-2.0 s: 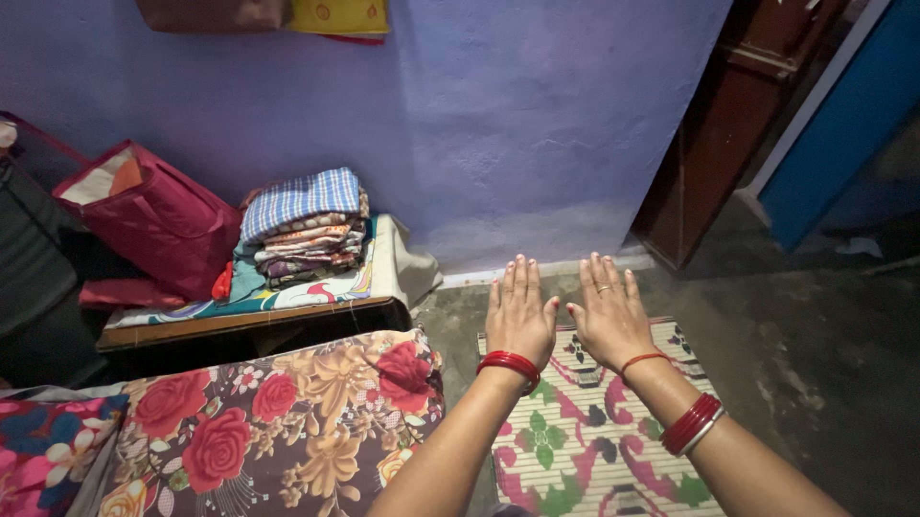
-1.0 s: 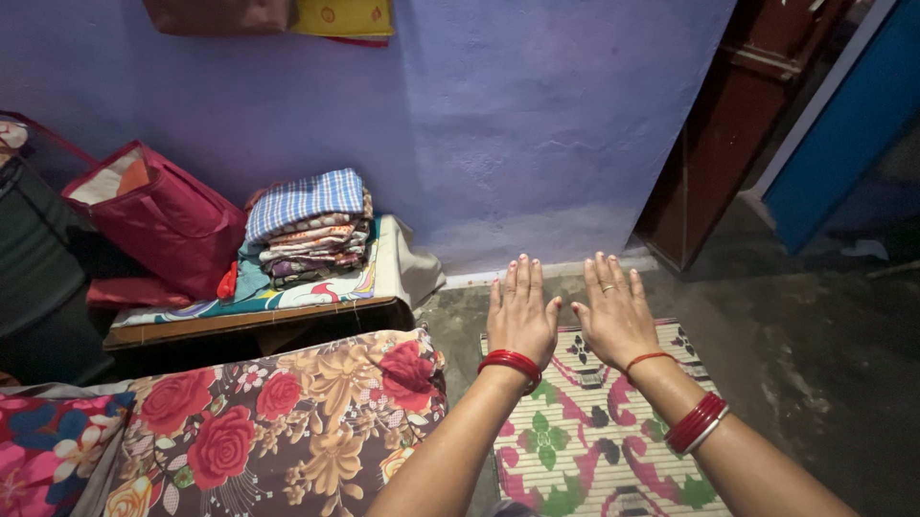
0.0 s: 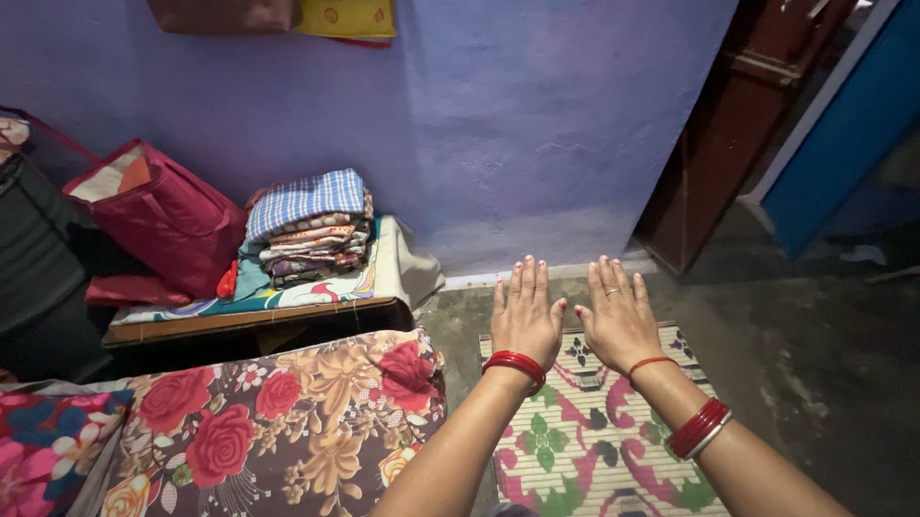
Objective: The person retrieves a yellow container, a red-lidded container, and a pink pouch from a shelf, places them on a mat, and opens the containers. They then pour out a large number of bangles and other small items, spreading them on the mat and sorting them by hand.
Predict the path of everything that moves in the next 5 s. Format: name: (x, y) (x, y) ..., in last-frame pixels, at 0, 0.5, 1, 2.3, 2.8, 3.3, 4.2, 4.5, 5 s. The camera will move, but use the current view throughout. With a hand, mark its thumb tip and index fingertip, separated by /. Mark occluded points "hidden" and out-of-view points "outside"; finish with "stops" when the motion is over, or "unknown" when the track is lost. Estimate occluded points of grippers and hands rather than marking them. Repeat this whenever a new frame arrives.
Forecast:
left hand: (561, 299)/(538, 261) (562, 301)/(540, 261) (562, 302)/(538, 261) (608, 322)/(590, 278) (644, 338)/(625, 291) (710, 411)/(688, 353) (608, 393)/(580, 342) (566, 382)/(535, 335) (538, 363)/(500, 326)
right hand: (578, 306)/(594, 264) (579, 307)/(596, 265) (579, 309)/(598, 267) (627, 331)/(649, 289) (660, 347)/(685, 304) (723, 417)/(750, 368) (615, 400)/(628, 348) (571, 388)/(581, 337) (549, 363)/(549, 312)

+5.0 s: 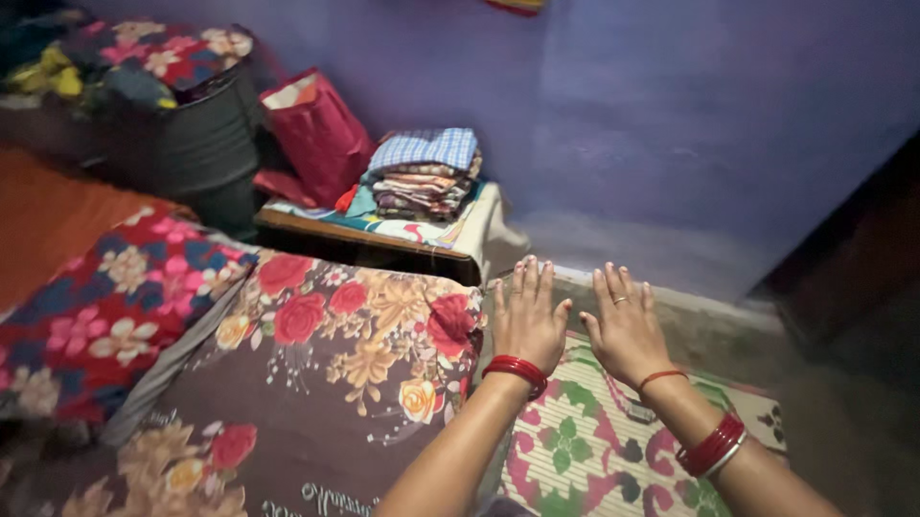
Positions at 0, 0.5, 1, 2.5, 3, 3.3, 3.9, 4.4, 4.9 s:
left hand: (567, 303)/(545, 262) (550, 348)/(514, 314) (428, 429)/(384, 399) outside unknown
right hand: (583, 315)/(599, 272) (567, 349)/(569, 299) (457, 411)/(442, 364) outside outside unknown

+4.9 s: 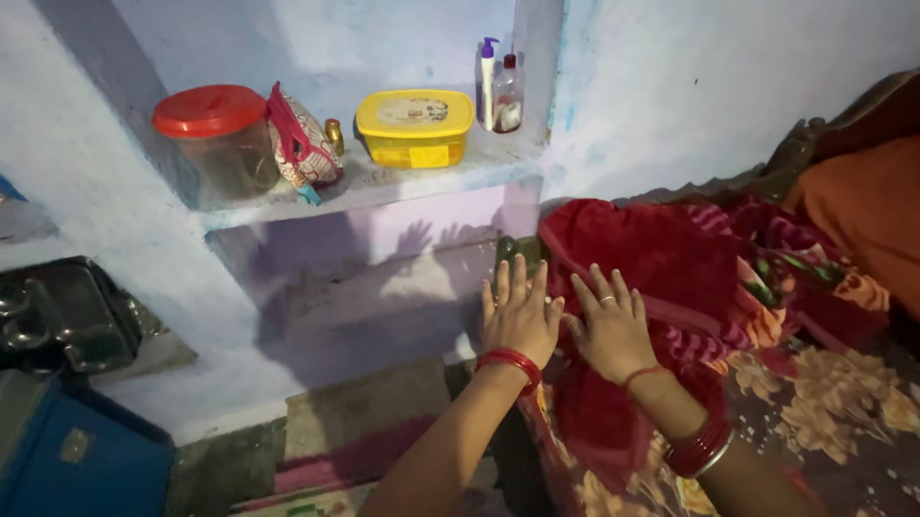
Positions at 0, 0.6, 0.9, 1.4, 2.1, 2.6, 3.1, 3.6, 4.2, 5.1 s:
yellow plastic container: (415, 125) (415, 125) (415, 125) (415, 125) (415, 125) (451, 145) (456, 139) (517, 162) (631, 384) outside
left hand: (559, 299)/(540, 261) (464, 219)/(457, 190) (431, 204)/(426, 174) (425, 171)/(417, 162) (435, 178)/(430, 151) (448, 181)/(418, 168) (447, 170)/(444, 175) (515, 204)/(516, 203) (628, 425)/(631, 374) outside
right hand: (569, 319)/(578, 275) (484, 235)/(500, 203) (455, 232)/(456, 217) (435, 194)/(456, 179) (462, 178)/(475, 186) (471, 176)/(473, 185) (468, 174)/(467, 180) (535, 227)/(540, 230) outside outside

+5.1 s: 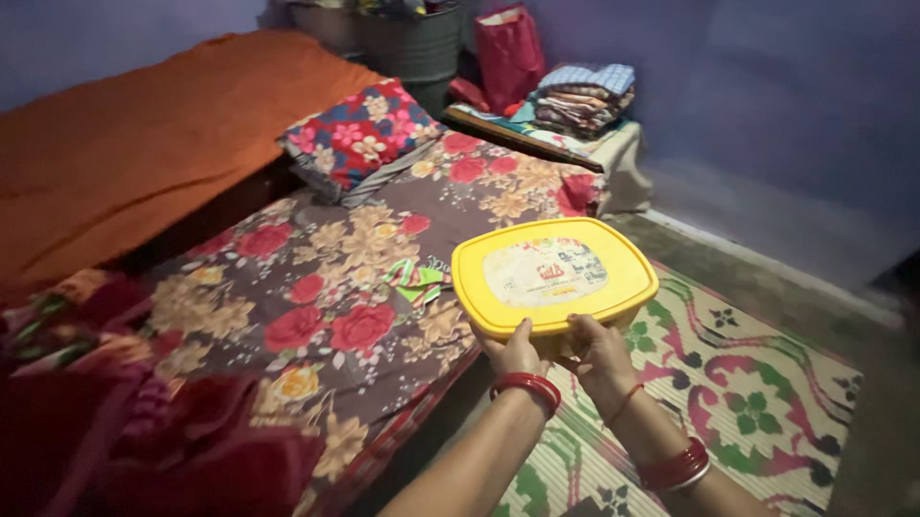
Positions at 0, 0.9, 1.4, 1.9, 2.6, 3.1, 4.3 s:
yellow plastic container: (553, 279) (643, 197) (709, 194) (713, 218) (674, 277) (669, 299) (656, 301)
left hand: (529, 327)/(475, 326) (611, 228)/(575, 222) (671, 225)/(638, 219) (683, 235)/(650, 230) (651, 294)/(632, 289) (650, 309)/(630, 302) (675, 242)/(675, 231)
right hand: (573, 317)/(575, 321) (652, 248)/(653, 251) (708, 242)/(714, 244) (712, 266)/(713, 267) (672, 306)/(673, 308) (667, 327)/(668, 327) (677, 280)/(699, 281)

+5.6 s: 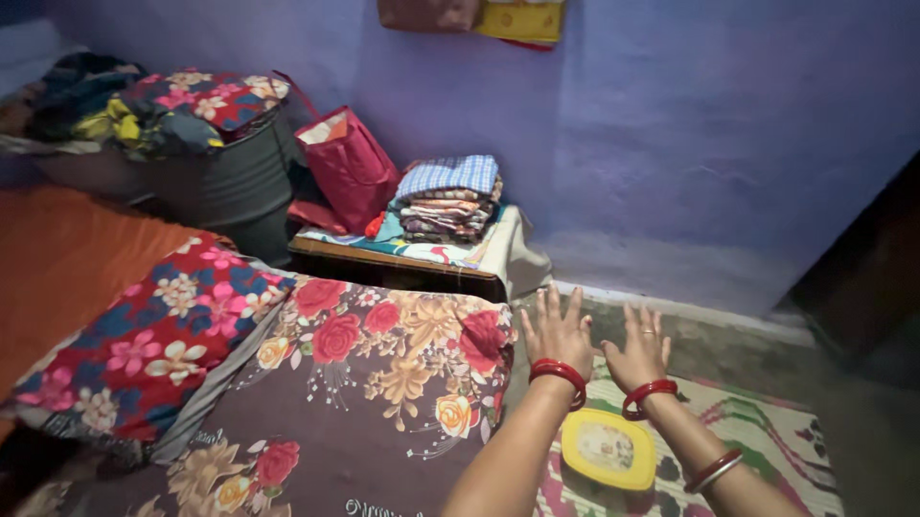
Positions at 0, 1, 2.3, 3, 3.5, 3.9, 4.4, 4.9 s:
left hand: (587, 320)/(575, 287) (538, 392)/(507, 355) unknown
right hand: (604, 344)/(629, 304) (543, 384)/(545, 330) outside unknown

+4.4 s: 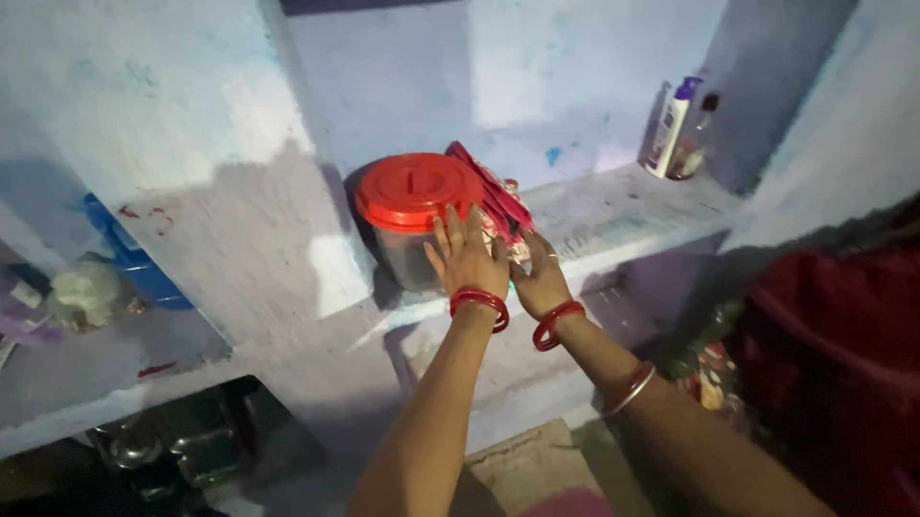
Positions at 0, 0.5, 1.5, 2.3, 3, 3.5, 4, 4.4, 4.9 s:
clear container with red lid: (417, 215) (435, 221) (517, 258) outside hidden hidden hidden hidden hidden
left hand: (500, 238)/(471, 202) (471, 246)/(457, 213) (475, 252)/(444, 237) outside/(915, 425) outside unknown
right hand: (510, 263)/(524, 228) (483, 229)/(485, 215) (547, 275)/(559, 255) outside unknown

